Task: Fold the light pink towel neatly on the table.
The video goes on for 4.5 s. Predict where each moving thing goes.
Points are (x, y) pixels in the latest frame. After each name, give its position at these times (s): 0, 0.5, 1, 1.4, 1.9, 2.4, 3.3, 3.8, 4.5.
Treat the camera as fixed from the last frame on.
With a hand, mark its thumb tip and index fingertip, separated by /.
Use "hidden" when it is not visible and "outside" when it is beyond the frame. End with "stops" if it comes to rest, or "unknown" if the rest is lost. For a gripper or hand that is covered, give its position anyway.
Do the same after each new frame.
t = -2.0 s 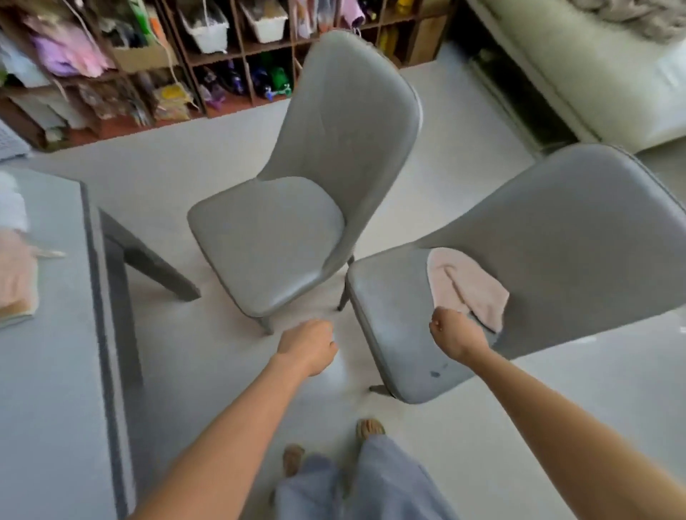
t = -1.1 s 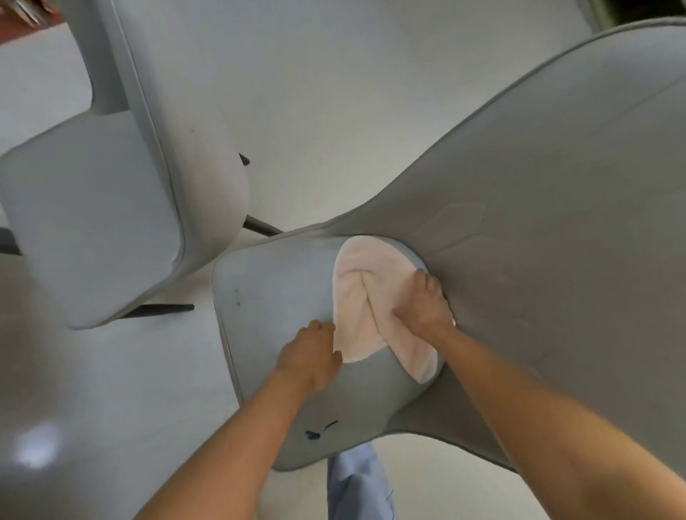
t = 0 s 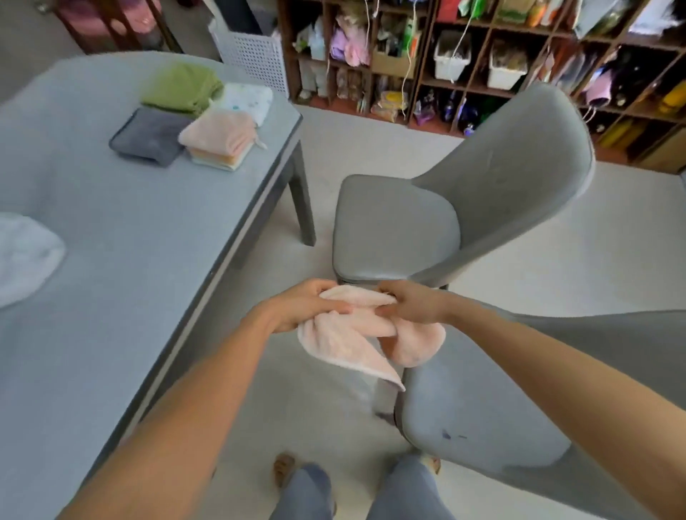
light pink towel: (362, 327) (131, 284) (21, 231) (11, 213) (144, 279) (131, 272) (140, 261) (149, 263) (143, 264)
left hand: (352, 315)/(350, 308) (27, 304)/(9, 307) outside outside (97, 318)/(97, 326) outside (80, 258)/(56, 238) (123, 267)/(69, 235) (121, 246)/(69, 233)
right hand: (377, 310)/(375, 306) (84, 289)/(86, 279) outside (68, 182)/(34, 189) (161, 229)/(157, 241) (75, 205)/(88, 211) (96, 201)/(110, 197) (109, 209)/(121, 202) (95, 208)/(108, 209)

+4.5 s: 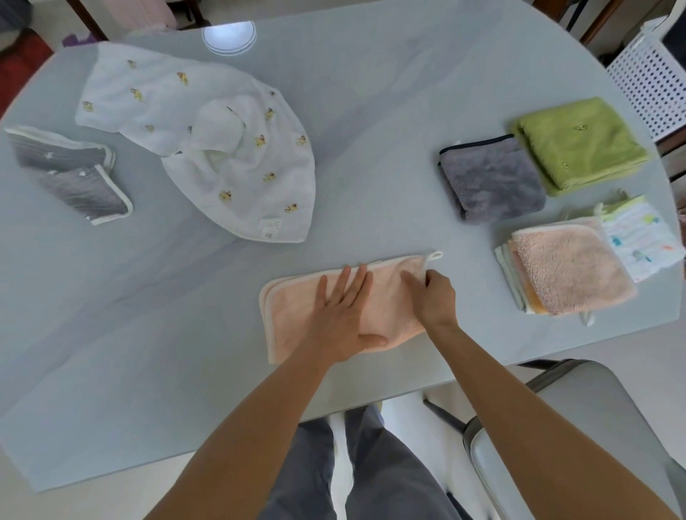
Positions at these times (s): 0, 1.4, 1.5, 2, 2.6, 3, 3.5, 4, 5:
light pink towel: (370, 308) (336, 311) (335, 313) (335, 308) (329, 310) (324, 307) (364, 318) (401, 300) (431, 261)
left hand: (386, 336)/(366, 271) (264, 326)/(251, 325) (262, 316)/(245, 317) (276, 298)/(264, 306) (274, 290)/(267, 298) (256, 295)/(253, 298) (362, 302)/(356, 279) (383, 298)/(354, 278) (386, 266)/(376, 262)
right hand: (407, 273)/(415, 290) (336, 309)/(343, 271) (333, 308)/(342, 273) (335, 301)/(344, 269) (335, 302)/(342, 270) (329, 306)/(333, 271) (372, 270)/(356, 284) (413, 289)/(429, 276) (436, 246)/(420, 225)

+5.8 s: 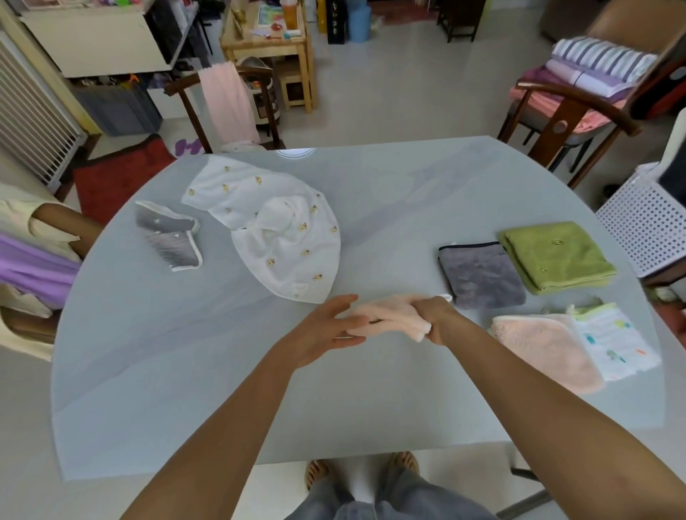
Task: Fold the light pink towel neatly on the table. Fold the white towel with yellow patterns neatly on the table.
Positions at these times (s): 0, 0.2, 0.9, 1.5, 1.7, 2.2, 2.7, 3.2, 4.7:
light pink towel: (388, 316) (384, 313) (361, 298) (424, 300) (467, 319) (608, 319) (608, 340) (605, 331) (605, 331)
left hand: (370, 320)/(361, 300) (359, 317)/(366, 301) (362, 259)/(382, 272) (397, 283)/(408, 277) (442, 296)/(451, 285) (583, 308)/(571, 312) (587, 339)/(565, 333) (639, 318)/(639, 276) (272, 283)/(274, 256)
right hand: (404, 305)/(402, 306) (403, 296)/(404, 299) (352, 288)/(355, 280) (458, 265)/(452, 275) (513, 297)/(502, 306) (662, 329)/(664, 332) (631, 333)/(637, 334) (651, 321)/(650, 305) (320, 280)/(327, 263)

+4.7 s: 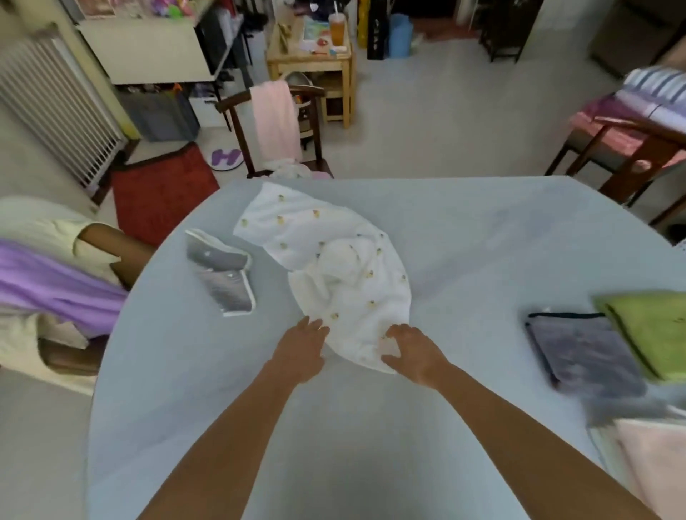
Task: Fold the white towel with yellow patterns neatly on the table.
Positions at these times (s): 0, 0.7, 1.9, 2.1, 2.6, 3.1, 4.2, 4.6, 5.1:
white towel with yellow patterns: (334, 268) (320, 268) (327, 369) (328, 405) (350, 363) (350, 363) (306, 309) (326, 302) (324, 301)
left hand: (326, 351)/(328, 317) (304, 334)/(304, 327) outside outside (247, 405)/(247, 402) (288, 287)/(287, 279) (279, 228)/(289, 237) (285, 244)/(285, 219) (286, 235)/(293, 230)
right hand: (381, 351)/(386, 328) (374, 327)/(367, 323) outside/(427, 517) outside (387, 397)/(388, 402) (353, 258)/(359, 254) (315, 238)/(311, 231) (343, 241)/(339, 215) (352, 231)/(348, 226)

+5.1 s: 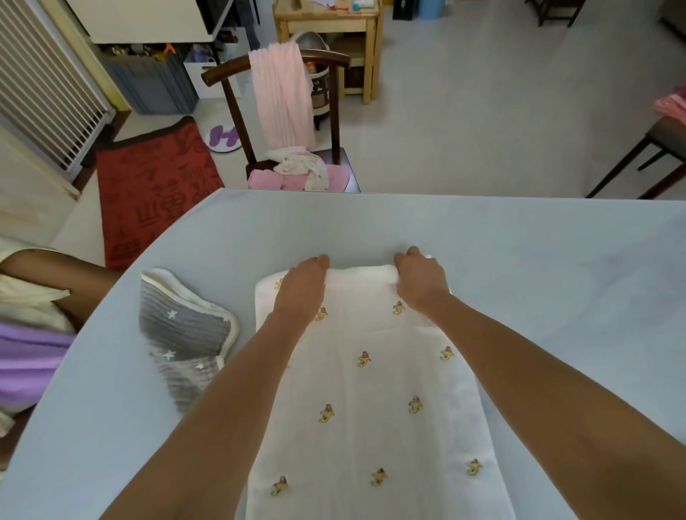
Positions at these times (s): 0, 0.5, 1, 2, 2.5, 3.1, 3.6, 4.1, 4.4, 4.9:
white towel with yellow patterns: (367, 395) (373, 394) (392, 499) outside outside outside outside outside outside outside
left hand: (310, 282)/(320, 273) (316, 271)/(318, 265) (287, 417)/(300, 404) outside outside outside outside unknown
right hand: (411, 277)/(403, 267) (447, 276)/(432, 263) (519, 408)/(492, 373) outside outside outside outside outside unknown

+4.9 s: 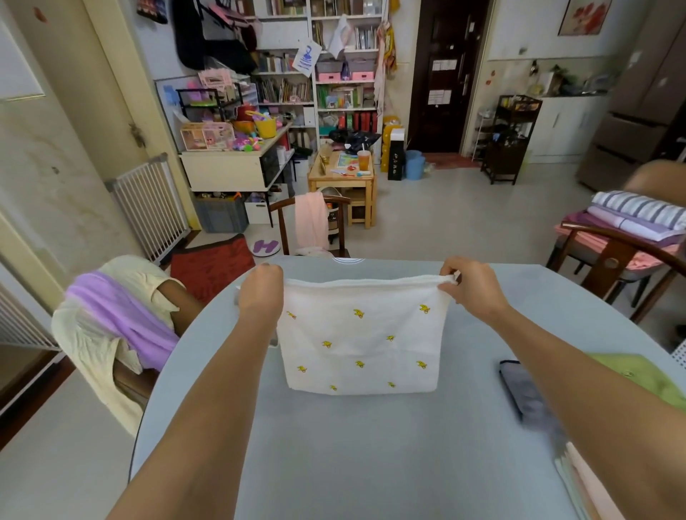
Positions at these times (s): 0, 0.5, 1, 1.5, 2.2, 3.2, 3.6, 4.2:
white towel with yellow patterns: (362, 336) (368, 340) (382, 346) (392, 360) (385, 271) (377, 394) (374, 412) (369, 444)
left hand: (264, 292)/(271, 280) (274, 295)/(282, 281) (289, 302)/(298, 302) (312, 318)/(317, 313) (312, 277)/(318, 259) (331, 467)/(347, 435) (339, 483)/(349, 463) (329, 436)/(326, 428)
right hand: (448, 287)/(448, 284) (455, 298)/(469, 295) (483, 297)/(467, 290) (468, 318)/(458, 319) (461, 274)/(441, 256) (454, 484)/(425, 449) (440, 485)/(413, 450) (432, 446)/(421, 447)

